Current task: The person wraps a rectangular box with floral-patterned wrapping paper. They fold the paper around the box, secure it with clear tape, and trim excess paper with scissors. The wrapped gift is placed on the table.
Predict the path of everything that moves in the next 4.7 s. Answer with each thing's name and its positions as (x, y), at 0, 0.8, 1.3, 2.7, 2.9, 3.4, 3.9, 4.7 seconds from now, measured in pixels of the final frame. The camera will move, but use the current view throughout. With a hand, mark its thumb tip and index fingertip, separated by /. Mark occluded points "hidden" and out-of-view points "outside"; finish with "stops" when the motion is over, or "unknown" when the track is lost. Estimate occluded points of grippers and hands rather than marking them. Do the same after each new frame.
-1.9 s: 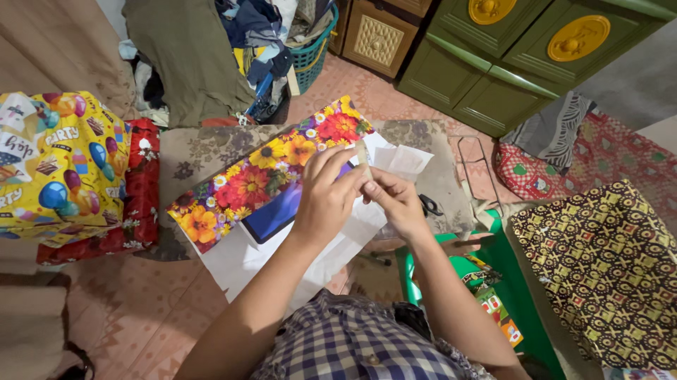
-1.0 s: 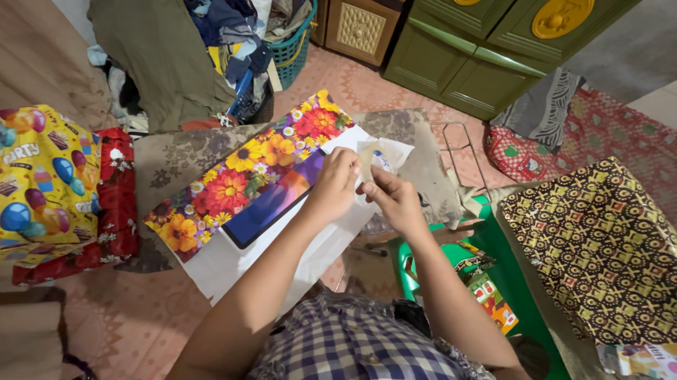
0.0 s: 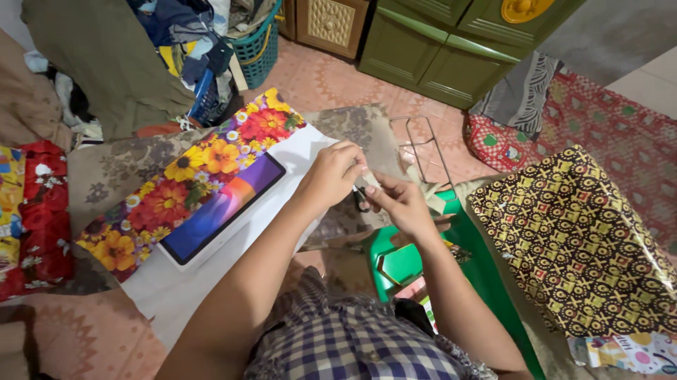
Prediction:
roll of clear tape: (368, 184) (384, 170) (367, 179) (370, 184) (370, 185) (368, 184) (371, 178) (394, 165)
black-handled scissors: (362, 198) (362, 198) (373, 203) (415, 179) (418, 181) (394, 186) (384, 202) (384, 202)
left hand: (363, 167)/(360, 163) (379, 163)/(371, 138) (365, 150)/(366, 134) (376, 177)/(384, 147) (377, 178)/(383, 145) (370, 159)/(380, 139) (367, 157)/(378, 143) (348, 181)/(347, 164)
right hand: (368, 190)/(362, 172) (394, 185)/(407, 177) (374, 213)/(383, 196) (430, 198)/(418, 176) (433, 199)/(421, 176) (397, 196)/(398, 188) (368, 185)/(363, 192) (381, 180)/(385, 173)

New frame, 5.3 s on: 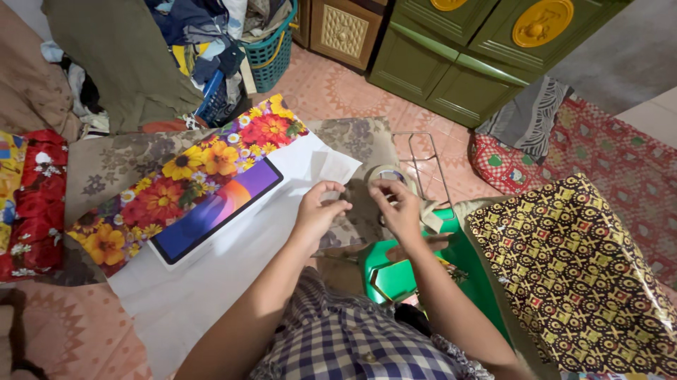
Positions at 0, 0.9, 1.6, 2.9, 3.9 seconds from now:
floral wrapping paper: (214, 208) (214, 208) (225, 207) (233, 201) (241, 200)
left hand: (346, 205)/(343, 192) (291, 210)/(267, 184) (246, 252)/(238, 246) (262, 212)/(255, 189) (271, 210)/(260, 183)
right hand: (373, 191)/(375, 184) (326, 183)/(329, 181) (319, 179)/(307, 154) (263, 193)/(271, 149) (265, 171)/(272, 166)

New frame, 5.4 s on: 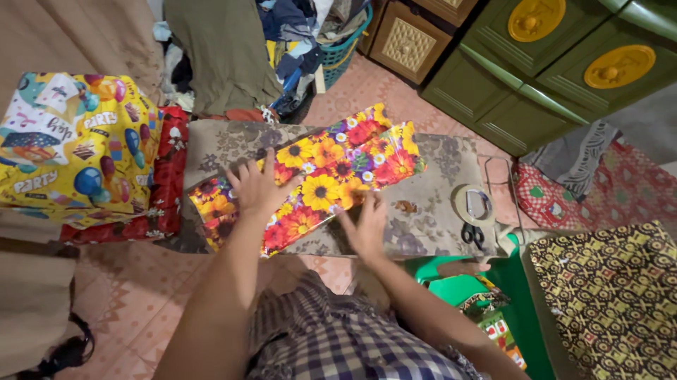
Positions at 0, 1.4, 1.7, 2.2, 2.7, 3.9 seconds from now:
roll of clear tape: (473, 205) (472, 202) (472, 205) (423, 204) (418, 216) (417, 206)
floral wrapping paper: (307, 184) (342, 189) stops
left hand: (301, 180)/(268, 150) (349, 196)/(326, 159) (393, 208)/(393, 185) (408, 191)/(408, 188) (414, 197)/(409, 182) (410, 203)/(419, 178)
right hand: (339, 211)/(360, 190) (435, 205)/(453, 193) (453, 215)/(457, 210) (409, 214)/(416, 206) (412, 209)/(413, 207) (451, 244)/(450, 220)

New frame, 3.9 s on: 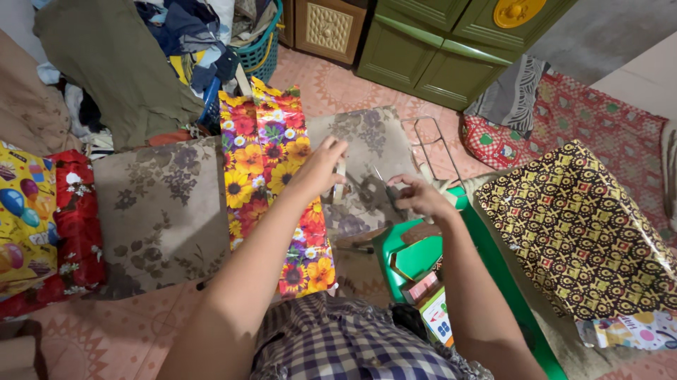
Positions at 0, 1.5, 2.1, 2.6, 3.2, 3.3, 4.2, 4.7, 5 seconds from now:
roll of clear tape: (340, 184) (337, 186) (335, 180) (359, 166) (372, 172) stops
left hand: (343, 182)/(343, 155) (341, 183)/(343, 147) (328, 175)/(337, 151) (328, 176)/(327, 159) (307, 189)/(300, 171) (302, 190)/(296, 173) (279, 221)/(234, 180) (280, 220)/(254, 192) (278, 223)/(273, 203)
right hand: (396, 209)/(390, 186) (377, 197)/(380, 189) (336, 188)/(341, 190) (353, 178)/(360, 180) (317, 177)/(316, 173) (311, 175)/(309, 173) (277, 195)/(279, 190) (274, 196)/(273, 190) (275, 195)/(274, 189)

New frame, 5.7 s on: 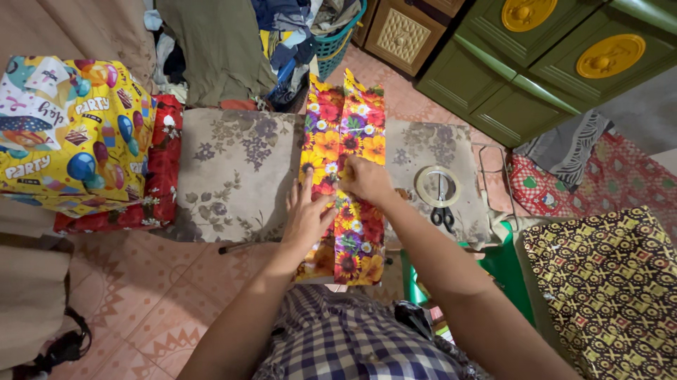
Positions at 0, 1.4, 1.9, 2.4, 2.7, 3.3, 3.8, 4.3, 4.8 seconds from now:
floral wrapping paper: (343, 179) (356, 150) (362, 150) (370, 137) (373, 138) (361, 145) stops
left hand: (336, 213)/(335, 197) (344, 232)/(367, 203) (346, 246)/(364, 219) (381, 245)/(390, 213) (381, 248)/(393, 219) (368, 237)/(373, 221) (367, 238)/(371, 221) (324, 204)/(306, 196) (325, 210)/(309, 202)
right hand: (337, 185)/(351, 171) (376, 239)/(371, 187) (385, 239)/(401, 216) (406, 220)/(416, 203) (402, 227)/(404, 206) (373, 238)/(372, 225) (380, 230)/(384, 216) (374, 233)/(371, 223) (363, 234)/(348, 212)

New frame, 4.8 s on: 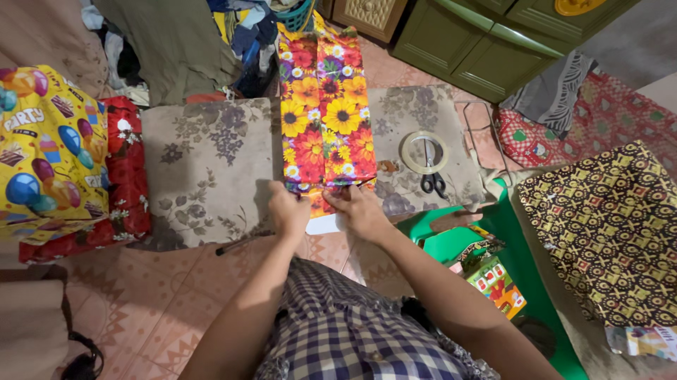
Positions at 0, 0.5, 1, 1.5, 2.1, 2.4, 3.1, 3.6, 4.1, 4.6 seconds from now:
left hand: (302, 196)/(285, 191) (301, 207)/(297, 202) (296, 190)/(288, 194) (317, 194)/(314, 194) (314, 235)/(313, 206) (310, 223)/(314, 207) (298, 199)/(302, 190) (305, 200)/(297, 200) (307, 190)/(298, 188) (306, 188)/(294, 184)
right hand: (345, 214)/(326, 195) (341, 214)/(315, 193) (342, 210)/(311, 191) (337, 211)/(320, 195) (358, 233)/(350, 213) (361, 216)/(353, 206) (370, 197)/(366, 190) (363, 196)/(370, 190) (364, 182)/(368, 179) (357, 181)/(369, 185)

